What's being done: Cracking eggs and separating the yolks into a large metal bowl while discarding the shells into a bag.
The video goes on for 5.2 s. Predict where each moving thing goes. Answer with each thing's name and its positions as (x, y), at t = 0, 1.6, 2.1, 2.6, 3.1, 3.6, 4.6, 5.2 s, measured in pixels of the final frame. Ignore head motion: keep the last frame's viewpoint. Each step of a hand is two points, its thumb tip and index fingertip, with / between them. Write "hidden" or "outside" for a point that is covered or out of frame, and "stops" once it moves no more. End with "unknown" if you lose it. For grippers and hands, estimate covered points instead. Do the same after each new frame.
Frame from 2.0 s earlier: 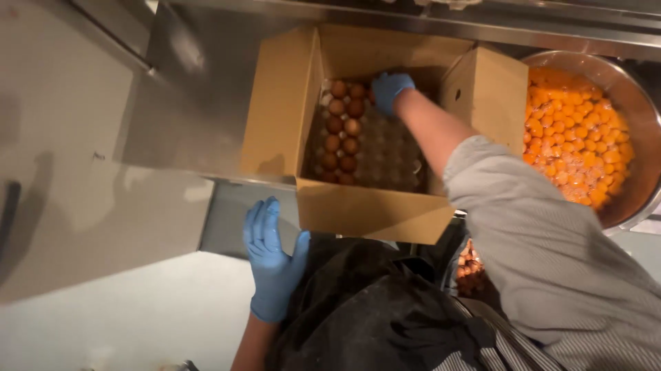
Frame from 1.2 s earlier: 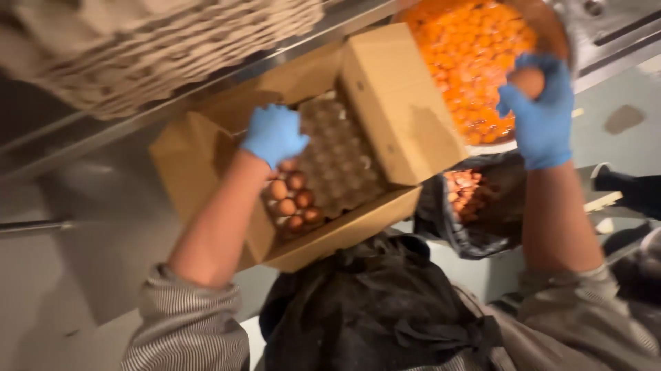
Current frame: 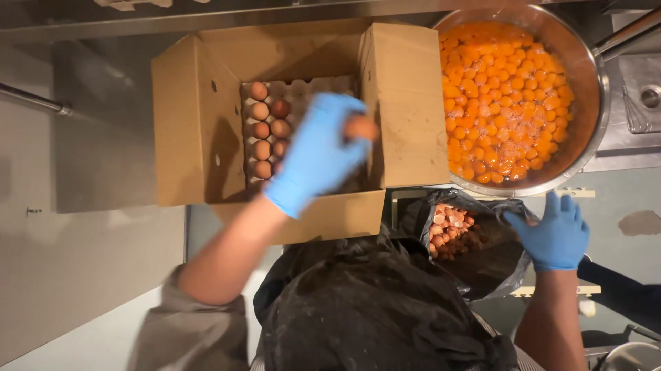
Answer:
left hand: (361, 138)/(358, 109) (174, 342)/(149, 339) outside outside outside outside (265, 312)/(258, 291) (323, 123)/(317, 118)

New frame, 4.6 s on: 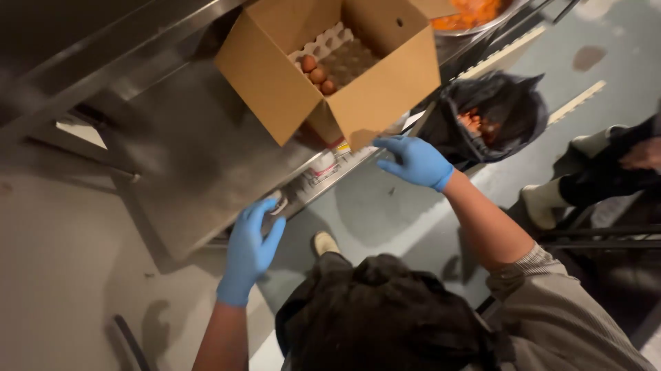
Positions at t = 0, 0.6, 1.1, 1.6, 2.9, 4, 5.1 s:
brown egg: hidden hidden hidden (513, 121) (564, 99) hidden hidden
brown egg: (308, 64) (308, 64) (308, 64) (308, 64) hidden (557, 134) (588, 141)
brown egg: (317, 75) (317, 75) (317, 75) (317, 75) hidden hidden (379, 50)
left hand: (280, 223)/(272, 204) (326, 52)/(320, 49) (303, 61)/(295, 54) (441, 101)/(439, 67) (301, 84)/(301, 70) (405, 67)/(398, 36) (373, 65)/(370, 43)
right hand: (380, 165)/(376, 143) (444, 165)/(446, 146) (493, 170)/(502, 145) (501, 114)/(518, 96) (552, 95)/(562, 93) (545, 132)/(562, 125) (570, 139)/(593, 136)

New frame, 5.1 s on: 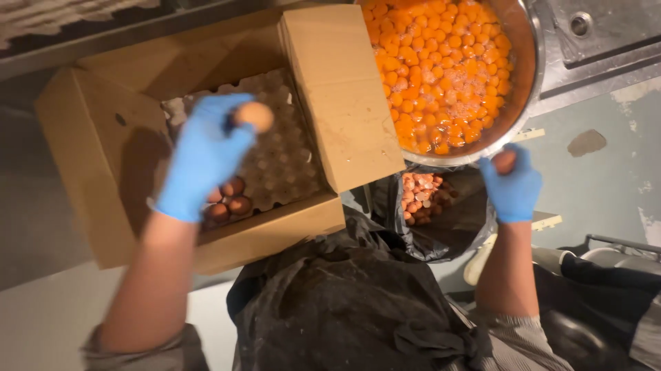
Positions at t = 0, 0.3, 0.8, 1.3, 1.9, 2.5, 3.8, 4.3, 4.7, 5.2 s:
brown egg: (253, 116) (441, 157) (469, 131) (456, 96) (466, 179) hidden hidden hidden hidden hidden
brown egg: (197, 136) (197, 136) hidden hidden (299, 119) (468, 150) hidden hidden hidden hidden
brown egg: (224, 166) (224, 166) (224, 166) (224, 166) hidden hidden (445, 145) (465, 127) (476, 116) (453, 226)
brown egg: (200, 155) (200, 155) (200, 155) (200, 155) (200, 155) (200, 155) (200, 155) (252, 154) (300, 154) (369, 153)
left hand: (257, 128)/(251, 101) (437, 159)/(438, 127) (214, 115)/(191, 98) (196, 129)/(184, 122) (302, 136)/(299, 97) (260, 126)/(245, 109) (378, 156)/(370, 122) (208, 143)/(201, 143) (190, 141)/(165, 105) (373, 171)/(375, 132)
right hand: (492, 153)/(514, 145) (423, 165)/(471, 133) (450, 136)/(467, 129) (439, 93)/(460, 86) (455, 184)/(481, 160) (456, 148)/(467, 139) (426, 145)/(446, 124) (452, 123)/(469, 117) (462, 113)/(479, 98) (438, 168)/(469, 138)

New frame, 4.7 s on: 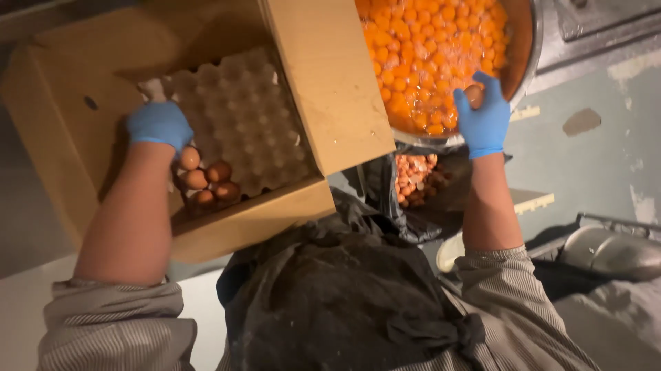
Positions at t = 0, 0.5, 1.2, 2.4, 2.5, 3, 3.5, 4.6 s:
brown egg: (474, 96) (451, 209) hidden hidden hidden hidden hidden hidden
brown egg: (289, 132) (362, 130) (469, 118) hidden hidden hidden hidden hidden
brown egg: (219, 171) (219, 171) hidden (453, 131) (459, 141) (463, 93) (462, 180) hidden
brown egg: (189, 158) (189, 158) (189, 158) (189, 158) (189, 158) (200, 163) (219, 119) (448, 102)
left hand: (180, 127)/(152, 90) (368, 152)/(370, 110) (228, 181)/(222, 183) (368, 144)/(358, 93) (309, 126)/(293, 82) (205, 149)/(200, 146) (229, 130)/(217, 106) (205, 178)/(201, 174)
right hand: (460, 93)/(478, 77) (435, 150)/(467, 117) (456, 116)/(472, 105) (433, 131)/(451, 116) (451, 135)/(465, 126) (450, 91)/(462, 89) (463, 176)/(480, 163) (435, 99)/(453, 92)

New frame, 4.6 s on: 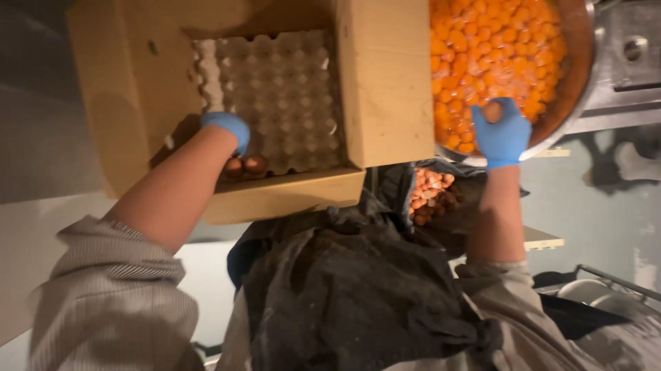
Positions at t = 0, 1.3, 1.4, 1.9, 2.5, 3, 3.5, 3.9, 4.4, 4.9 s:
brown egg: hidden (503, 149) (504, 139) (511, 132) hidden hidden hidden hidden hidden hidden
brown egg: (234, 166) hidden hidden hidden (458, 153) (517, 161) (514, 149) (521, 133) (500, 204) hidden
gray pulp egg tray: (271, 105) (271, 105) (271, 105) (271, 105) (271, 105) (271, 105) (271, 105) (288, 108) (290, 94) (292, 91)
left hand: (233, 141)/(228, 136) (262, 147)/(250, 137) (261, 154)/(247, 148) (252, 157)/(243, 148) (475, 176)/(480, 133) (287, 161)/(305, 140) (292, 170)/(321, 139) (295, 161)/(321, 136) (277, 130)/(295, 115) (278, 129)/(275, 103)
right hand: (476, 107)/(496, 104) (482, 142)/(499, 134) (479, 137)/(500, 126) (487, 124)/(509, 118) (432, 162)/(458, 129) (500, 157)/(516, 148) (492, 146)/(512, 137) (500, 126)/(516, 126) (488, 194)/(502, 191) (514, 160)/(534, 154)

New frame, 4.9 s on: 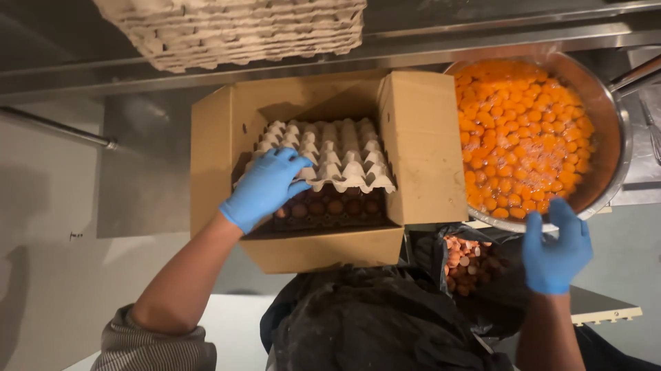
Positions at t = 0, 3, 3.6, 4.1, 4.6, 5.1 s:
gray pulp egg tray: (320, 157) outside hidden hidden hidden hidden
brown egg: hidden (316, 187) (541, 205) (518, 217) (518, 184) (495, 248)
brown egg: hidden (374, 185) (374, 185) (374, 185) (376, 177) (378, 168)
left hand: (308, 185)/(307, 165) (315, 171)/(322, 171) (379, 170)/(379, 135) (349, 187)/(350, 186) (361, 206)/(359, 208) (382, 182)/(383, 156)

